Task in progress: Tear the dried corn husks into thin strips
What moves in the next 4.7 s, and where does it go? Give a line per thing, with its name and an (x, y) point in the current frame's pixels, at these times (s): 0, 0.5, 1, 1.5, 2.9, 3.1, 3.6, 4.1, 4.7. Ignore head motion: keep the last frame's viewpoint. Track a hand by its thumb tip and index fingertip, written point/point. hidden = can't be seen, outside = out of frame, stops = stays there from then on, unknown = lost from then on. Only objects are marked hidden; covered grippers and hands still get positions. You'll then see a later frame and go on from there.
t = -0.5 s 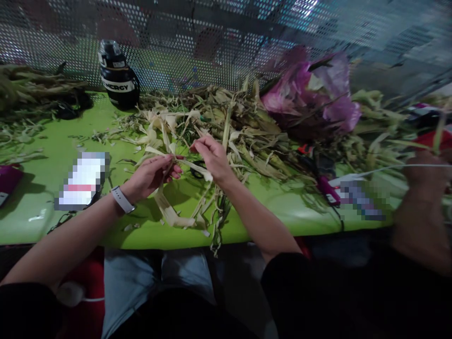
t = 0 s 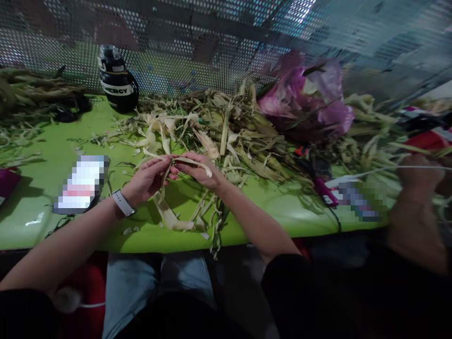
pale corn husk strips, twisted together: (174, 159) (172, 161) (173, 167) (173, 161) (173, 164) (175, 170) (179, 167) (179, 164) (174, 160)
left hand: (172, 160)/(175, 160) (173, 159)/(175, 160) (174, 164)/(180, 162) (175, 163)/(176, 163) (180, 168)/(176, 171) (184, 176)/(182, 170) (185, 176)/(179, 185) (182, 172)/(183, 172) (173, 162)/(174, 162)
right hand: (176, 167)/(174, 165) (173, 164)/(170, 166) (174, 167)/(171, 173) (182, 155)/(174, 157) (183, 157)/(184, 163) (176, 162)/(172, 162) (176, 158)/(181, 160) (181, 157)/(178, 161) (183, 150)/(183, 162)

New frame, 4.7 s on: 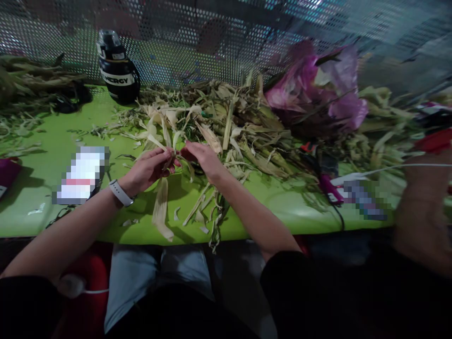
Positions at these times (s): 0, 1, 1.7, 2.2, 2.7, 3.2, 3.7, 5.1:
pale corn husk strips, twisted together: (174, 153) (170, 152) (176, 159) (182, 159) (181, 159) (175, 154) stops
left hand: (172, 155)/(174, 155) (169, 147)/(170, 154) (181, 163)/(182, 169) (184, 166)/(185, 168) (182, 166)/(180, 162) (174, 156)/(170, 148) (176, 161)/(165, 155) (169, 148)/(167, 146)
right hand: (184, 142)/(183, 155) (177, 153)/(184, 161) (178, 153)/(179, 156) (184, 146)/(185, 150) (185, 144)/(186, 144) (177, 160)/(179, 161) (177, 162)/(179, 153) (180, 159)/(173, 154)

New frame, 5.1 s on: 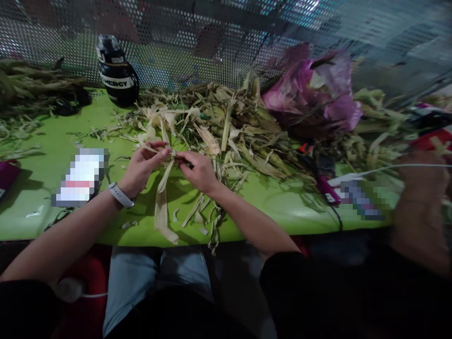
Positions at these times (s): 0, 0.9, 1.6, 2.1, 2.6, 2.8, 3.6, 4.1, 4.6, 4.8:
pale corn husk strips, twisted together: (172, 155) (172, 159) (174, 153) (164, 151) (161, 153) (166, 155) (169, 151) (168, 153) (158, 148) (159, 149)
left hand: (168, 151)/(166, 148) (179, 163)/(178, 161) (175, 156)/(171, 160) (165, 149)/(164, 148) (171, 156)/(168, 159) (171, 156)/(169, 162) (170, 151)/(169, 160) (170, 154)/(169, 156) (163, 148)/(157, 146) (163, 147)/(155, 145)
right hand: (179, 161)/(172, 156) (176, 155)/(171, 160) (178, 153)/(171, 155) (179, 155)/(179, 162) (184, 151)/(183, 140) (177, 158)/(175, 157) (178, 154)/(178, 158) (183, 152)/(181, 152) (163, 172)/(164, 170) (164, 169)/(166, 164)

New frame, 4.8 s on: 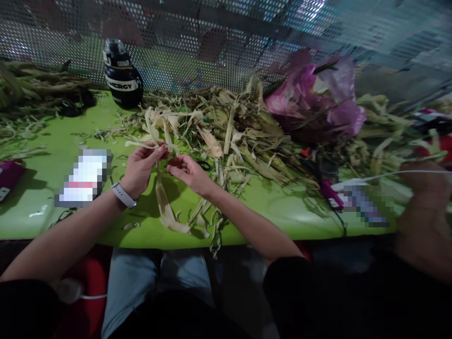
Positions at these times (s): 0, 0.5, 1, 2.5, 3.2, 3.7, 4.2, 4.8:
pale corn husk strips, twisted together: (162, 151) (166, 152) (176, 160) (175, 155) (179, 159) (175, 154) (168, 151) (179, 160)
long wide pale corn husk: (166, 211) (163, 223) stops
left hand: (167, 149)/(159, 147) (171, 152)/(169, 147) (180, 169)/(178, 158) (177, 161)/(172, 157) (180, 168)/(178, 161) (175, 157)/(170, 154) (168, 152)/(163, 148) (179, 167)/(180, 163)
right hand: (167, 171)/(169, 166) (174, 165)/(176, 168) (183, 156)/(186, 158) (178, 164)/(177, 164) (181, 155)/(184, 158) (178, 168)/(181, 157) (179, 165)/(174, 160) (186, 153)/(186, 155)

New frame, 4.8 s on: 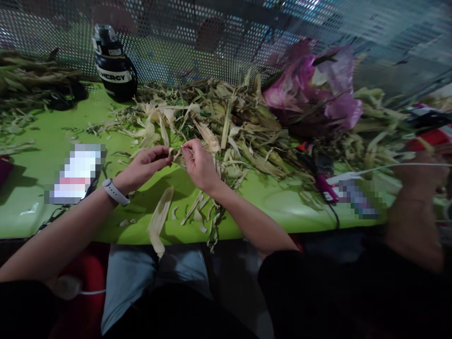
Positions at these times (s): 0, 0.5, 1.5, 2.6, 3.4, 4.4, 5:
pale corn husk strips, twisted together: (175, 155) (174, 152) (172, 155) (170, 157) (175, 167) (180, 184) (178, 164)
left hand: (175, 162)/(175, 158) (171, 152)/(166, 153) (176, 161)/(173, 156) (177, 169)/(171, 163) (178, 161)/(171, 171) (187, 188)/(175, 198) (178, 159)/(173, 168)
right hand: (182, 148)/(182, 150) (176, 153)/(182, 154) (172, 157)/(173, 160) (171, 154)/(178, 149) (173, 154)/(175, 157) (169, 168)/(181, 173) (177, 155)/(187, 166)

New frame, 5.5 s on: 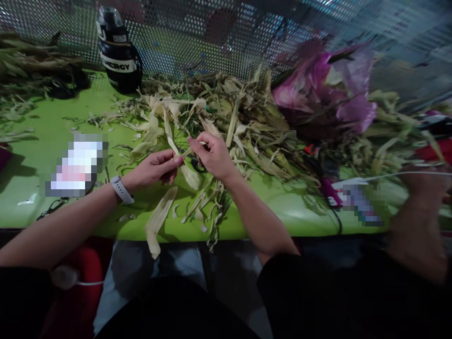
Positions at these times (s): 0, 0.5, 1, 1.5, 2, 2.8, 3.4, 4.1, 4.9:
pale corn husk strips, twisted together: (182, 160) (171, 143) (169, 144) (184, 167) (169, 147) (175, 147) (182, 156) (175, 148) (173, 148)
left hand: (185, 160)/(178, 170) (172, 145)/(173, 148) (172, 143)/(170, 151) (191, 176)/(183, 182) (173, 146)/(177, 144) (176, 148)/(175, 151) (183, 160)/(182, 165) (178, 151)/(174, 150) (178, 151)/(173, 153)
right hand: (188, 140)/(195, 151) (177, 153)/(188, 161) (183, 151)/(191, 155) (178, 150)/(178, 152) (168, 163)/(172, 167) (193, 136)/(193, 150) (181, 142)/(180, 148) (177, 163)/(185, 168) (180, 159)/(184, 164)

